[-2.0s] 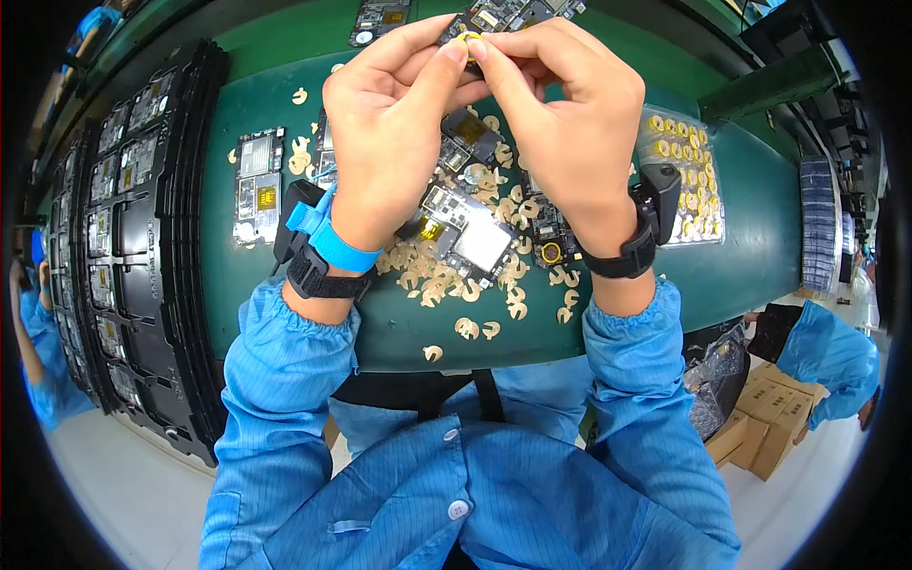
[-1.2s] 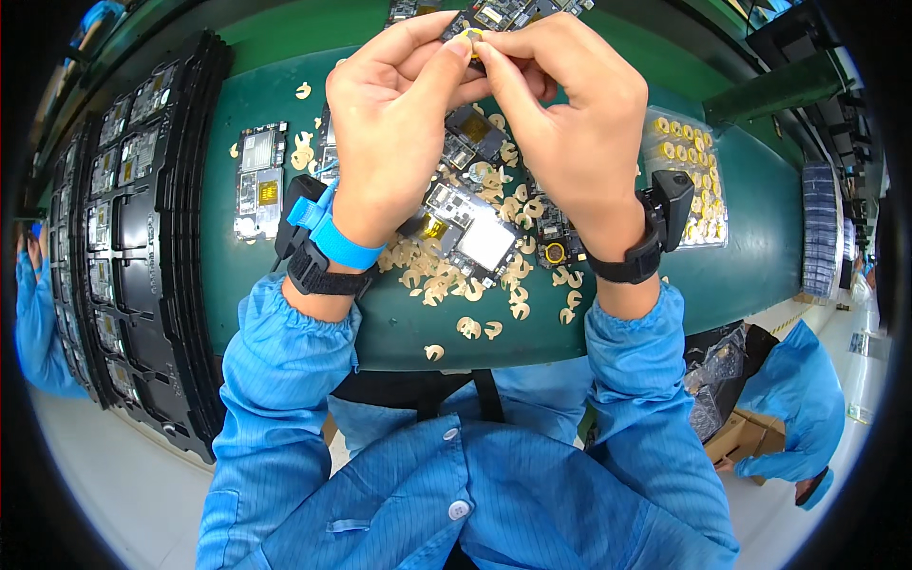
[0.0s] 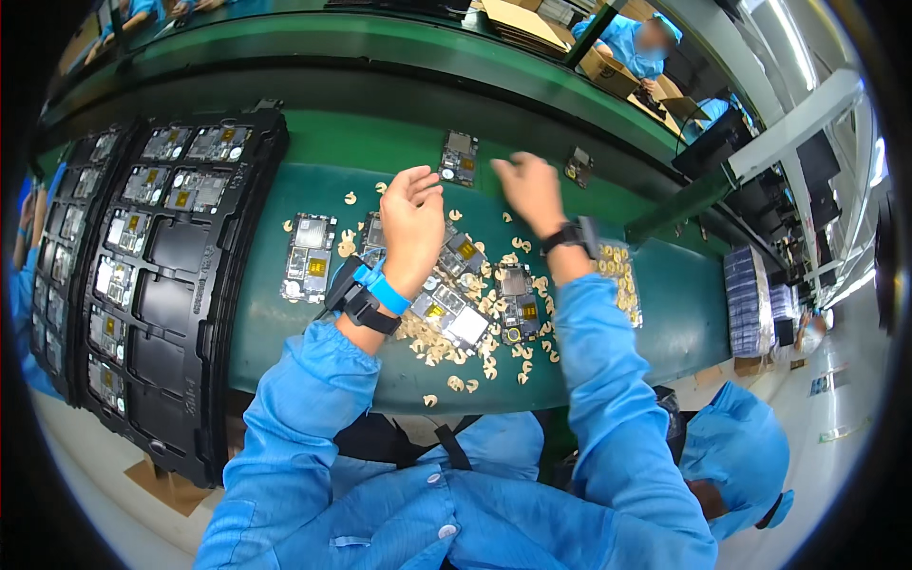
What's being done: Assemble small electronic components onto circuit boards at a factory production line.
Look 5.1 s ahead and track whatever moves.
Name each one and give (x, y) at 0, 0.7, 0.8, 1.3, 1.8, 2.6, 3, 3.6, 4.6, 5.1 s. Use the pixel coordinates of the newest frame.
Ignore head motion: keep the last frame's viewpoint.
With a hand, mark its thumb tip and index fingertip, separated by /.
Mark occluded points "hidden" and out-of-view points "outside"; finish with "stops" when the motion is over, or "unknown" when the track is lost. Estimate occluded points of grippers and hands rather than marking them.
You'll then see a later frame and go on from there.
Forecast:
phone circuit board: (459, 158) (480, 162) (487, 166) (508, 182) (544, 199) (539, 232) (533, 225) (526, 210) (530, 228) (529, 218)
small yellow ring: hidden hidden hidden hidden (507, 225) (501, 224) (501, 220) (489, 222) (475, 216) (499, 227)
left hand: (435, 191)/(430, 168) (454, 193)/(460, 182) (457, 192)/(463, 180) (467, 201)/(474, 180) (487, 225)/(492, 222) (497, 234)/(497, 231) (494, 228)/(494, 225) (475, 229)/(478, 217) (469, 221)/(468, 218) (492, 226)/(492, 227)
right hand: (498, 163)/(514, 162) (499, 199)/(530, 167) (572, 227)/(585, 211) (618, 262)/(615, 250) (515, 220)/(508, 206) (514, 225)/(514, 222) (519, 227)/(517, 221) (508, 237)/(513, 233) (529, 213)/(540, 211) (514, 237)/(520, 227)

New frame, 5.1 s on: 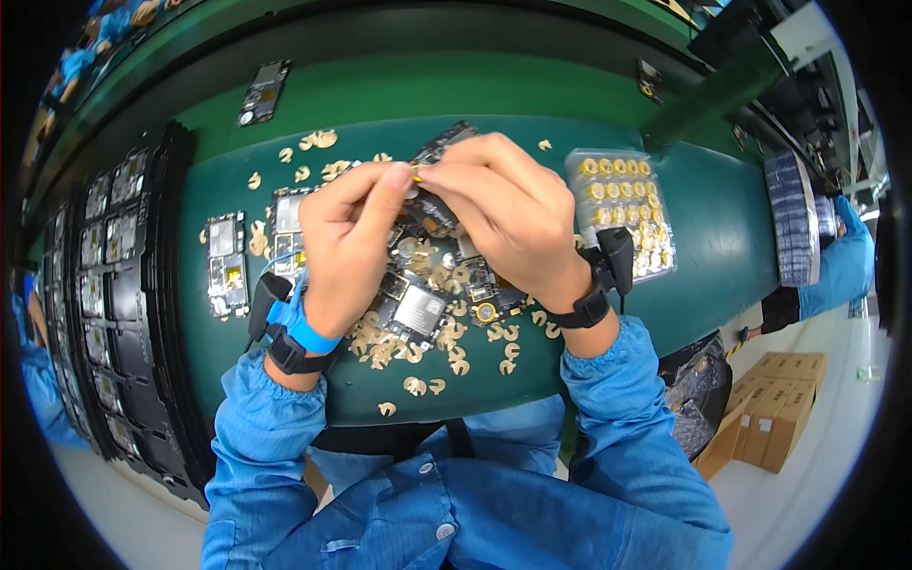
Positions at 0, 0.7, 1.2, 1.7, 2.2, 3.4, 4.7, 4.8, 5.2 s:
phone circuit board: (439, 157) (457, 145) (475, 126) (478, 127) (477, 126) (449, 113) (545, 65) stops
phone circuit board: (264, 93) (264, 93) (264, 93) (264, 93) (264, 93) (264, 93) (367, 72) (363, 89) (419, 112)
small yellow ring: (416, 175) (434, 153) (431, 172) (433, 172) (434, 171) (413, 161) (534, 78) stops
left hand: (406, 176)/(414, 174) (411, 172)/(422, 152) (403, 166)/(426, 144) (409, 172)/(426, 145) (424, 179)/(430, 141) (401, 166)/(409, 128) (353, 132)/(351, 126) (365, 130)/(375, 125) (391, 150)/(399, 127)
right hand: (441, 185)/(440, 170) (442, 167)/(451, 158) (441, 180)/(449, 181) (441, 173)/(446, 176) (441, 180)/(450, 175) (437, 181)/(423, 162) (380, 71)/(397, 37) (384, 92)/(402, 56) (622, 213)/(628, 206)

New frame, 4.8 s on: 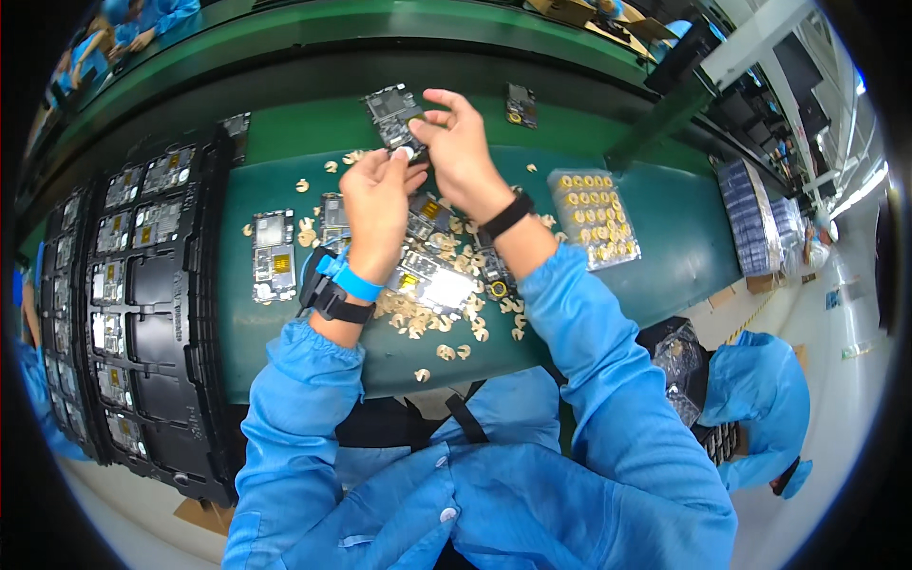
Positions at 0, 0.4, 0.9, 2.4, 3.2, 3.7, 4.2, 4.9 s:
phone circuit board: (396, 120) (445, 140) (444, 129) (469, 146) (458, 149) (462, 158) (470, 171) (457, 168)
small yellow ring: hidden hidden hidden (574, 204) (446, 171) (454, 184) (482, 160) (447, 172)
left hand: (404, 150)/(406, 148) (424, 165)/(426, 150) (414, 160)/(414, 131) (447, 184)/(456, 179) (444, 177)/(446, 174) (454, 184)/(457, 183) (444, 172)/(454, 179) (443, 176)/(450, 177)
right hand: (411, 124)/(424, 96) (591, 212)/(596, 207) (589, 259)/(595, 243) (582, 211)/(580, 197) (465, 178)/(460, 172) (468, 191)/(464, 182) (492, 170)/(494, 170) (499, 174)/(505, 175)

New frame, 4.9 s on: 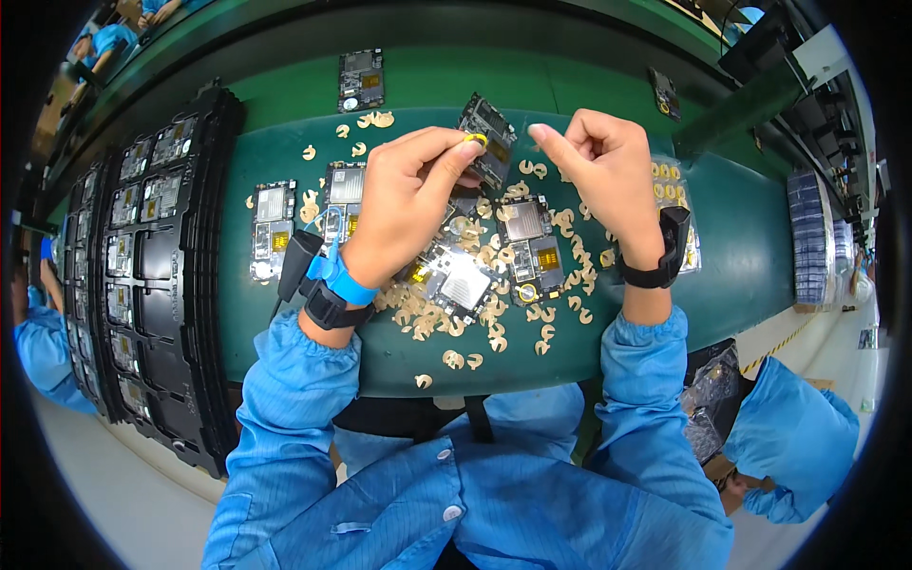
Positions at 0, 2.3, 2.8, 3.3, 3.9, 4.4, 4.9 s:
phone circuit board: (486, 138) (513, 112) (513, 109) (512, 106) (504, 108) (567, 83) (614, 84)
phone circuit board: (361, 80) (361, 80) (361, 80) (361, 80) (361, 80) (361, 80) (440, 71)
small yellow ring: (476, 141) (479, 153) (478, 154) (474, 151) (468, 145) (557, 107) (598, 89)
left hand: (469, 146)/(480, 147) (475, 148)/(483, 124) (475, 151)/(479, 121) (466, 151)/(475, 122) (463, 140)/(469, 121) (441, 127)/(445, 110) (439, 135)/(444, 124)
right hand: (545, 147)/(553, 150) (495, 154)/(505, 160) (495, 154)/(502, 154) (493, 156)/(498, 153) (512, 128)/(522, 134) (578, 82)/(591, 100) (488, 74)/(510, 49)

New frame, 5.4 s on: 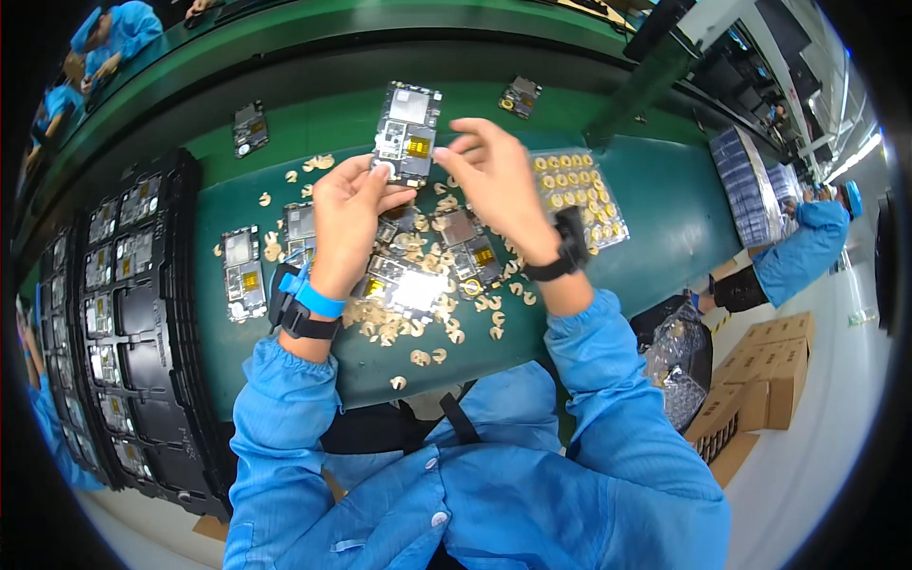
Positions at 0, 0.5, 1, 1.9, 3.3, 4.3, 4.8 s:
phone circuit board: (406, 133) (427, 139) (421, 134) (406, 132) (411, 151) (421, 154) (445, 136)
small yellow ring: hidden hidden (592, 252) (414, 172) (404, 173) (424, 167) (415, 180)
left hand: (385, 165)/(396, 157) (394, 171)/(397, 139) (389, 163)/(401, 159) (408, 174)/(412, 171) (404, 170)/(414, 166) (410, 172)/(421, 164) (407, 172)/(416, 152)
right hand: (449, 151)/(460, 130) (571, 186)/(569, 175) (600, 252)/(603, 239) (433, 172)/(427, 168) (456, 173)/(460, 175) (435, 173)/(437, 168) (434, 178)/(435, 177)

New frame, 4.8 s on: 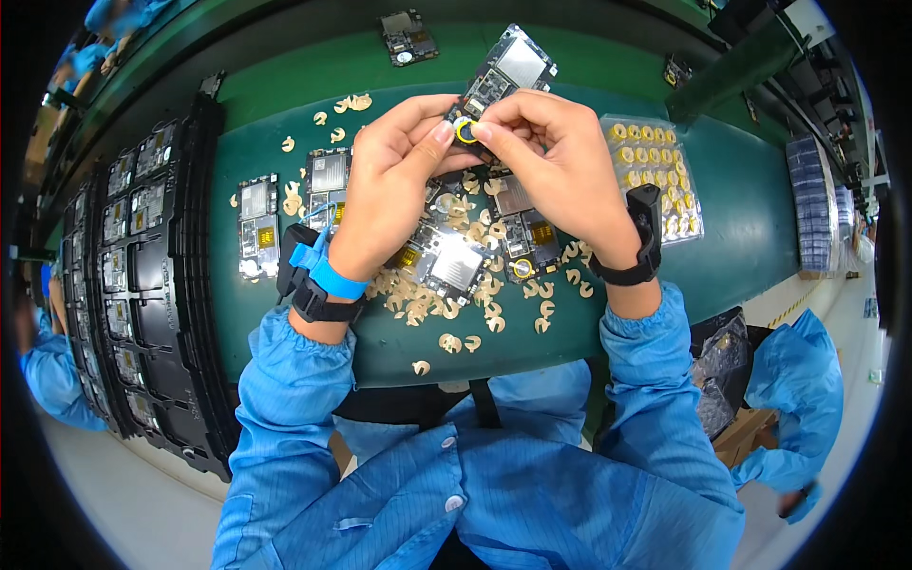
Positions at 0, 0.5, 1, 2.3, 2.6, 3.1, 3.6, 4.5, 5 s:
phone circuit board: (503, 83) (510, 87) (512, 77) (606, 55) stops
phone circuit board: (408, 37) (408, 37) (408, 37) (408, 37) (412, 27) (478, 103) (499, 94) (448, 64) (479, 81)
small yellow ring: (466, 130) (471, 133) (462, 129) hidden (581, 61) stops
left hand: (450, 123)/(465, 99) (459, 131)/(471, 105) (456, 128)/(463, 99) (429, 110)/(437, 99) (426, 106)/(430, 106) (437, 112)/(458, 108) (415, 127)/(410, 74) (439, 116)/(443, 115) (449, 124)/(450, 123)
right hand: (485, 132)/(487, 131) (487, 132)/(499, 132) (480, 134)/(486, 122) (496, 43)/(519, 30) (450, 38)/(471, 3) (638, 151)/(641, 141) (661, 219)/(659, 197) (471, 115)/(462, 114) (478, 129)/(476, 125)

